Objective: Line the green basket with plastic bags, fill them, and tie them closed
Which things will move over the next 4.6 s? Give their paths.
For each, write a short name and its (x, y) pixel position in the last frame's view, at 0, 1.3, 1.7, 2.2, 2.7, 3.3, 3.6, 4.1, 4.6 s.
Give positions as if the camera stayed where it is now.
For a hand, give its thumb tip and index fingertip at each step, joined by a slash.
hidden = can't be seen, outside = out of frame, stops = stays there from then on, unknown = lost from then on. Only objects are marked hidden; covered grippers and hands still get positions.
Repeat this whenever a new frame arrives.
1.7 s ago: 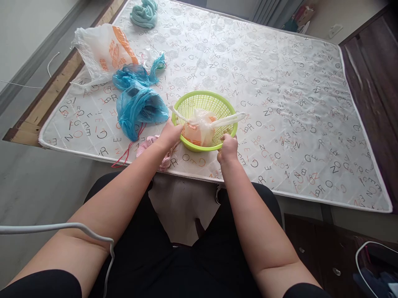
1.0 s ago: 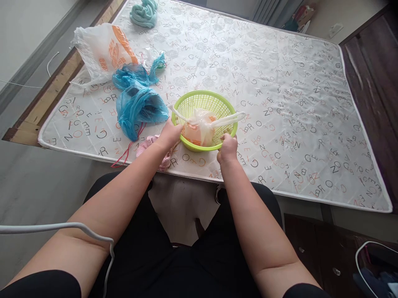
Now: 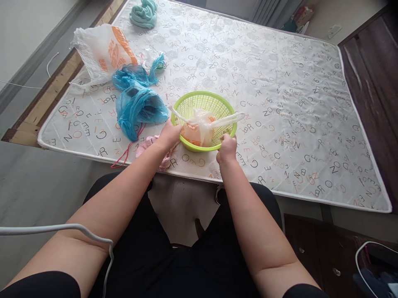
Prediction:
green plastic basket: (204, 121) (204, 120) (204, 120) (204, 120) (203, 119) (199, 119) (195, 120) stops
left hand: (185, 127)/(183, 116) (183, 127)/(182, 117) (183, 127)/(182, 118) (183, 127)/(180, 116) (181, 123)/(167, 102) (196, 140)/(201, 130) (195, 142)/(198, 137) (192, 141)/(194, 131) (195, 138)/(195, 136)
right hand: (222, 137)/(225, 132) (223, 137)/(225, 132) (223, 137)/(225, 132) (223, 136)/(225, 132) (222, 135)/(225, 132) (219, 136)/(221, 128) (216, 134)/(219, 128) (213, 130)/(215, 125) (214, 134)/(217, 127)

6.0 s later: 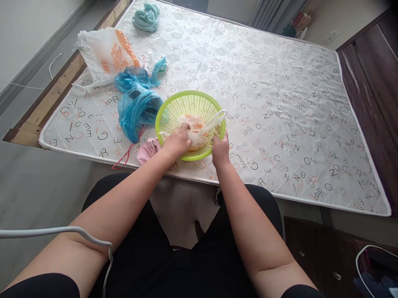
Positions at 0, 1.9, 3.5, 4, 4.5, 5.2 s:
green plastic basket: (191, 124) (204, 123) (203, 124) (207, 124) (203, 122) (203, 121)
filled white and orange plastic bag: (193, 132) (132, 101) (150, 123) stops
pink towel: (149, 151) (149, 151) hidden (202, 100) (202, 119) (201, 139)
left hand: (187, 140)/(190, 130) (143, 109)/(145, 106) unknown
right hand: (213, 136)/(215, 126) (223, 139)/(227, 134) (222, 138)/(227, 129) (221, 136)/(226, 127) stops

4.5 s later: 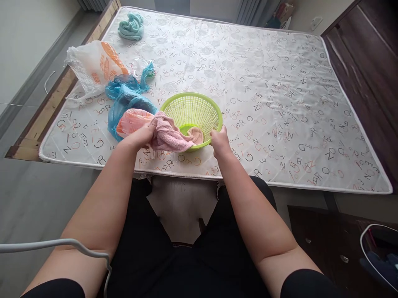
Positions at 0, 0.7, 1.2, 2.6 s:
green plastic basket: (192, 120) (192, 119) (192, 119) (188, 150)
pink towel: (167, 113) (175, 133) (170, 129) (185, 150)

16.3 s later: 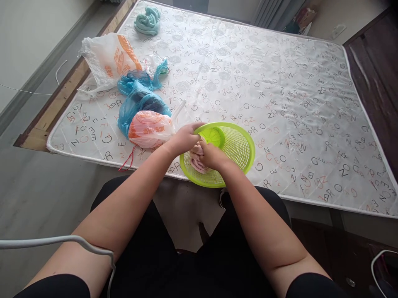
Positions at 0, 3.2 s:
green plastic basket: (219, 154) (227, 125)
pink towel: (198, 159) (137, 84)
left hand: (196, 139)/(210, 127) (141, 86)/(122, 76)
right hand: (199, 155)/(197, 141) (206, 145)/(201, 126)

